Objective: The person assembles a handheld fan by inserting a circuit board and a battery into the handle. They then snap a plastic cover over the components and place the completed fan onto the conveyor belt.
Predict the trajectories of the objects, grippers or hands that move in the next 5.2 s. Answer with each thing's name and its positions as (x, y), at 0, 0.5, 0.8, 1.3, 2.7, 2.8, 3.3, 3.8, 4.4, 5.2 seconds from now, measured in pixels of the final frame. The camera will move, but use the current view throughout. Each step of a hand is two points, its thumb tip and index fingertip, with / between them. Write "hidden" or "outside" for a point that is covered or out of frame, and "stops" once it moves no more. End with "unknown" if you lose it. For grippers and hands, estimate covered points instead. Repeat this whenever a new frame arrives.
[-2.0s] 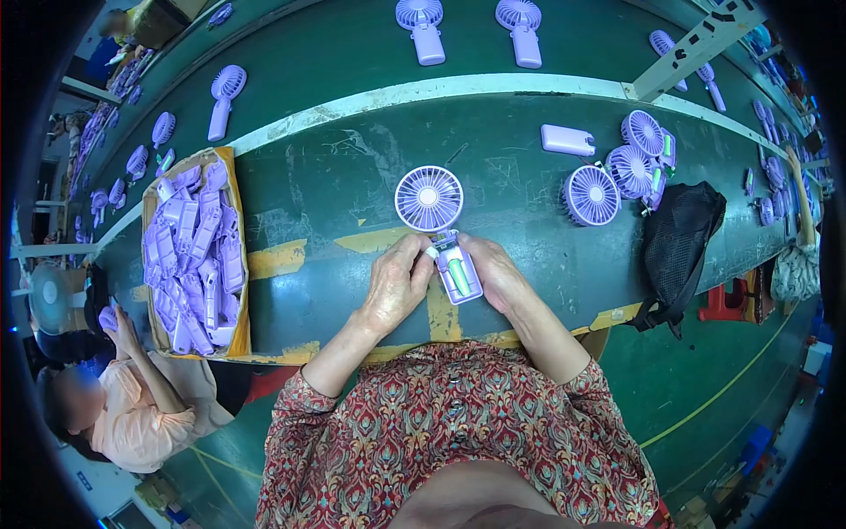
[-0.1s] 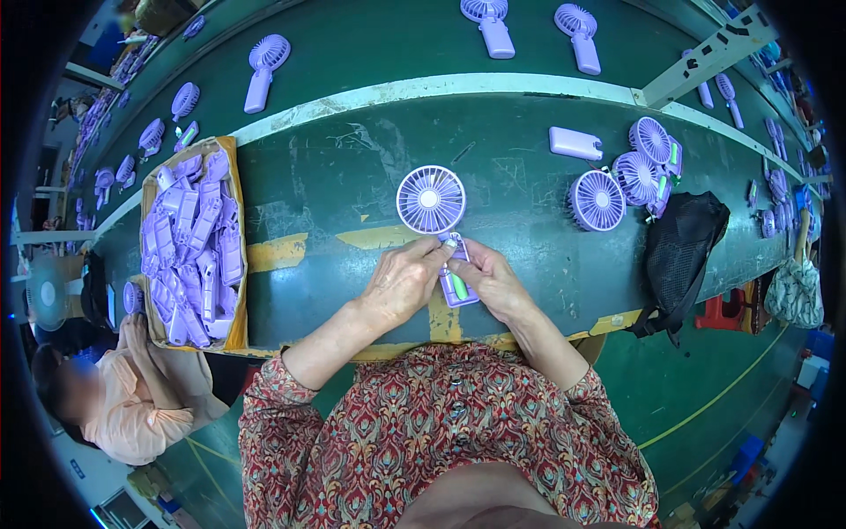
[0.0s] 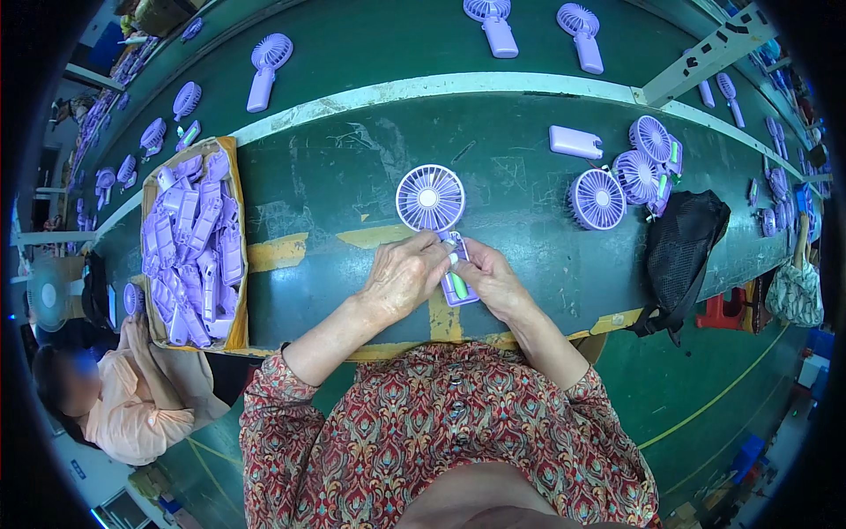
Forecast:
purple handheld fan: (444, 235) (443, 236) (445, 237) (443, 233) (474, 225) (474, 222) (468, 222) (445, 227) (430, 228) (429, 236)
purple plastic handle cover: hidden hidden hidden hidden hidden hidden (263, 201) (399, 245) (420, 265) (430, 271)
left hand: (439, 264)/(445, 250) (443, 250)/(439, 251) (445, 252)/(441, 253) (448, 253)/(444, 252) (375, 240)/(368, 218) (286, 225)/(275, 205) (247, 231)/(240, 211) (389, 275)/(370, 245) (428, 292)/(399, 245) (435, 306)/(406, 256)
right hand: (451, 261)/(439, 245) (448, 259)/(438, 244) (448, 262)/(437, 245) (450, 261)/(440, 243) (467, 242)/(449, 239) (464, 240)/(447, 240) (462, 237)/(445, 232) (452, 238)/(434, 237) (448, 244)/(434, 233) (430, 263)/(425, 236)

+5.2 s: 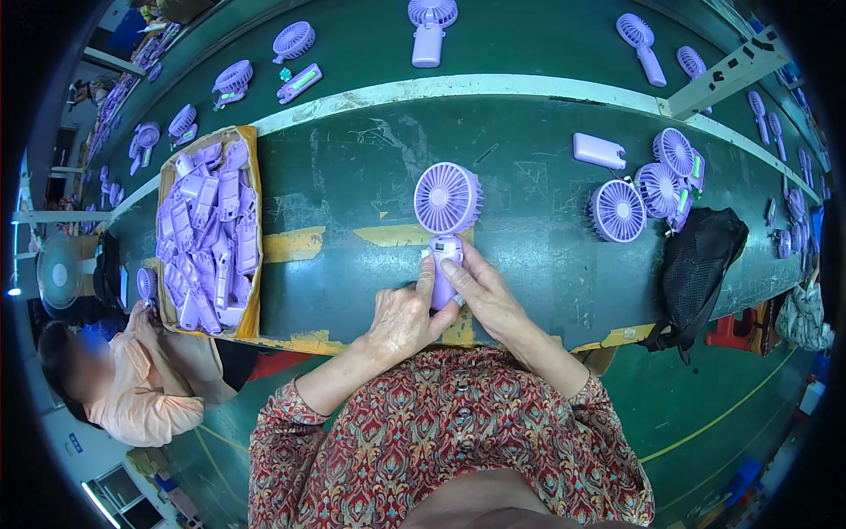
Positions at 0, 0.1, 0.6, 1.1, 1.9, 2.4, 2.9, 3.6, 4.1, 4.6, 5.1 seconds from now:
purple handheld fan: (447, 237) (449, 236) (480, 238) (481, 219) (559, 17) (666, 56) stops
purple plastic handle cover: (446, 271) (448, 271) (464, 275) (468, 257) (612, 127) (669, 72) stops
round purple fan head: (293, 40) (293, 40) (293, 40) (293, 40) (293, 40) (319, 48) (436, 151) (391, 217) (423, 218) (436, 220) (437, 215)
purple fan handle with battery: (300, 82) (300, 82) (300, 82) (300, 82) (345, 63) (361, 95) (465, 275) (502, 264) (506, 279) (482, 302) (474, 300)
small green circuit board: (286, 74) (286, 74) (286, 74) (286, 74) (286, 74) (377, 95) (402, 152) (435, 230) (463, 240) (495, 252) (492, 252)
left hand: (449, 308)/(423, 256) (453, 308)/(425, 256) (466, 296)/(451, 281) (466, 279)/(456, 262) (347, 84)/(343, 57) (377, 135)/(379, 106) (438, 231)/(438, 200) (387, 219)/(366, 191) (428, 211)/(412, 157) (452, 210)/(426, 167) (450, 205)/(428, 172)
right hand: (446, 266)/(442, 238) (441, 264)/(437, 243) (477, 261)/(468, 231) (473, 245)/(467, 220) (537, 47)/(556, 20) (401, 136)/(414, 81) (462, 266)/(467, 231) (468, 257)/(481, 245) (482, 246)/(471, 246) (467, 272)/(457, 269) (466, 260)/(454, 272)

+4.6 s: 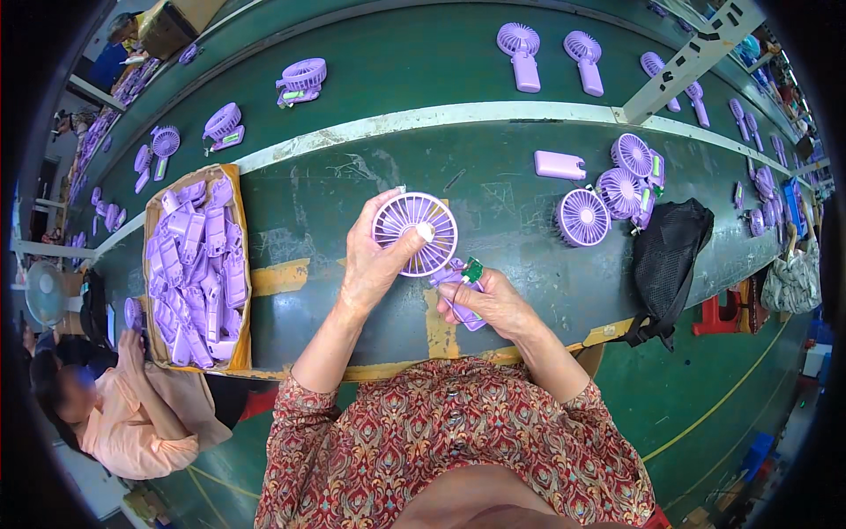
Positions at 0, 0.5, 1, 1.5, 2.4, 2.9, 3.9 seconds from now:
round purple fan head: (415, 234) (415, 231) (416, 222) (430, 219) (430, 217) (432, 214) (435, 213)
purple fan handle with battery: (461, 300) (454, 300) (454, 301) (463, 286) stops
small green circuit board: (472, 270) (470, 269) (460, 260) (443, 271) (441, 262) (440, 257) (446, 257)
left hand: (427, 231)/(401, 194) (425, 227)/(403, 199) (461, 281)/(449, 263) (432, 279)/(431, 274) (413, 276)/(412, 272) (426, 268)/(425, 262) (431, 269)/(429, 264)
right hand: (446, 288)/(437, 287) (444, 276)/(434, 290) (445, 274)/(445, 274) (435, 256)/(424, 269) (444, 254)/(431, 263) (460, 245)/(441, 258) (459, 251)/(440, 259)

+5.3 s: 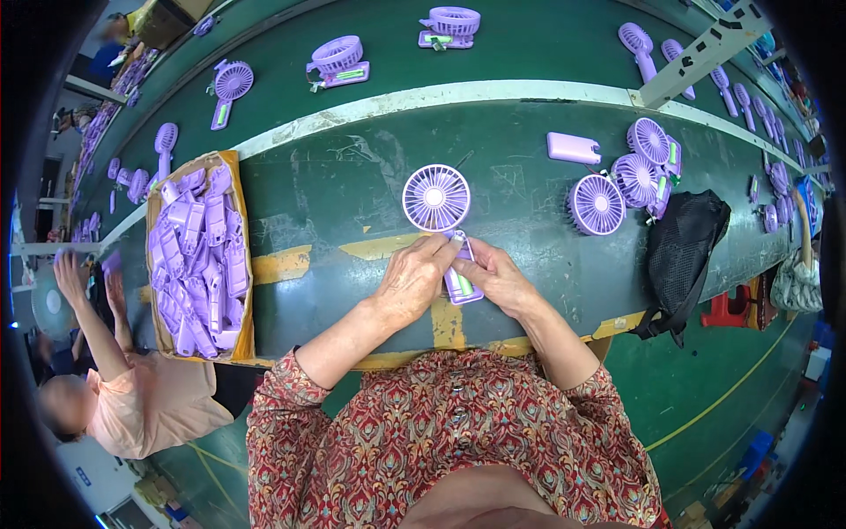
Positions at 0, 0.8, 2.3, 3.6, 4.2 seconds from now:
purple plastic handle cover: hidden hidden hidden (400, 251) (434, 270)
left hand: (440, 268)/(454, 242) (445, 281)/(447, 278) (348, 239)/(349, 225) (377, 266)/(384, 233) (441, 294)/(413, 252)
right hand: (454, 261)/(442, 246) (460, 239)/(446, 243) (465, 239)/(451, 241) (457, 242)/(441, 242) (457, 258)/(443, 238)

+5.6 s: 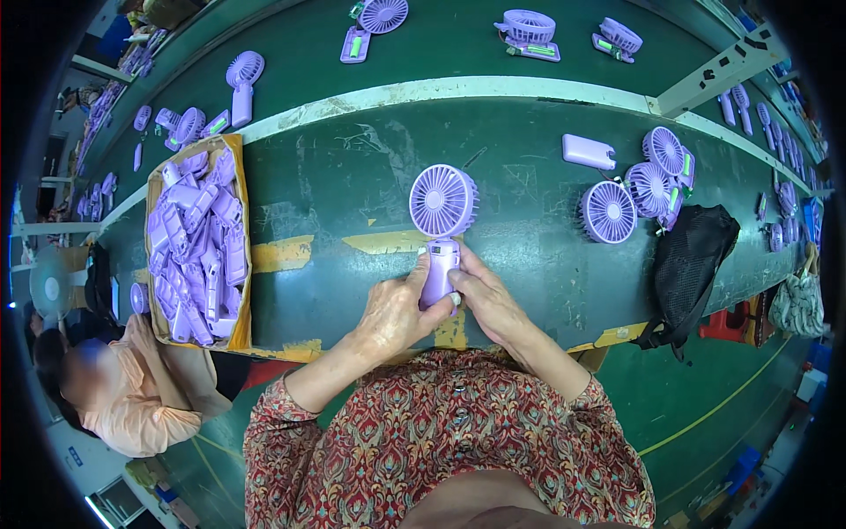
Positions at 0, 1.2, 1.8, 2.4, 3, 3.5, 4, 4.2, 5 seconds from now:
round purple fan head: (443, 201) (451, 206) (448, 206) (460, 203) (454, 201) (455, 200) (452, 198) (451, 197) (441, 203)
purple plastic handle cover: (440, 272) (444, 279) (449, 280) (411, 252) (409, 229) (415, 230) (405, 254) (429, 272) (436, 277)
left hand: (447, 304)/(421, 255) (448, 312)/(419, 258) (454, 314)/(425, 262) (409, 281)/(393, 243) (440, 258)/(438, 252) (432, 261)/(429, 245) (410, 277)/(386, 258) (431, 295)/(413, 257) (443, 304)/(417, 260)
right hand: (452, 275)/(447, 240) (453, 273)/(447, 243) (450, 272)/(446, 241) (458, 265)/(449, 244) (454, 267)/(448, 245) (460, 257)/(449, 244) (456, 257)/(442, 243) (455, 256)/(443, 241) (452, 282)/(441, 236)

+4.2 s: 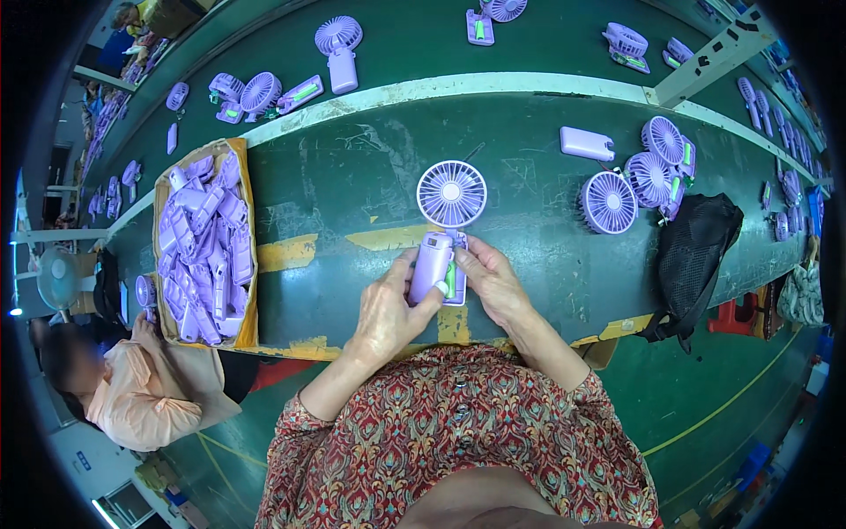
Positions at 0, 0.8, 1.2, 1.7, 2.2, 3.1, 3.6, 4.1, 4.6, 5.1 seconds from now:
round purple fan head: (451, 193) (441, 199) (441, 201) (440, 202) (467, 189) (508, 123) (528, 15) outside stops
purple fan handle with battery: (453, 272) (439, 275) (440, 275) (441, 275) (451, 269) (486, 207) (519, 59) outside stops
purple plastic handle cover: (431, 267) (438, 272) (438, 273) (440, 272) (451, 267) (486, 205) (518, 58) outside stops
purple fan with open handle: (492, 19) (492, 19) (492, 19) (492, 19) (492, 19) (492, 19) (492, 19) (492, 19) outside outside
left hand: (433, 290)/(414, 252) (444, 298)/(418, 255) (445, 300)/(417, 258) (447, 301)/(421, 261) (449, 283)/(444, 278) (451, 261)/(457, 252) (435, 231)/(440, 226) (441, 243)/(440, 234) (442, 240)/(441, 231) (428, 225)/(429, 217)
right hand: (456, 251)/(444, 236) (454, 276)/(442, 231) (453, 281)/(444, 227) (446, 271)/(439, 242) (460, 252)/(448, 231) (485, 194)/(478, 174) (523, 29)/(511, 32) (492, 5)/(500, 5) (599, 42)/(619, 46) (542, 74)/(538, 77)

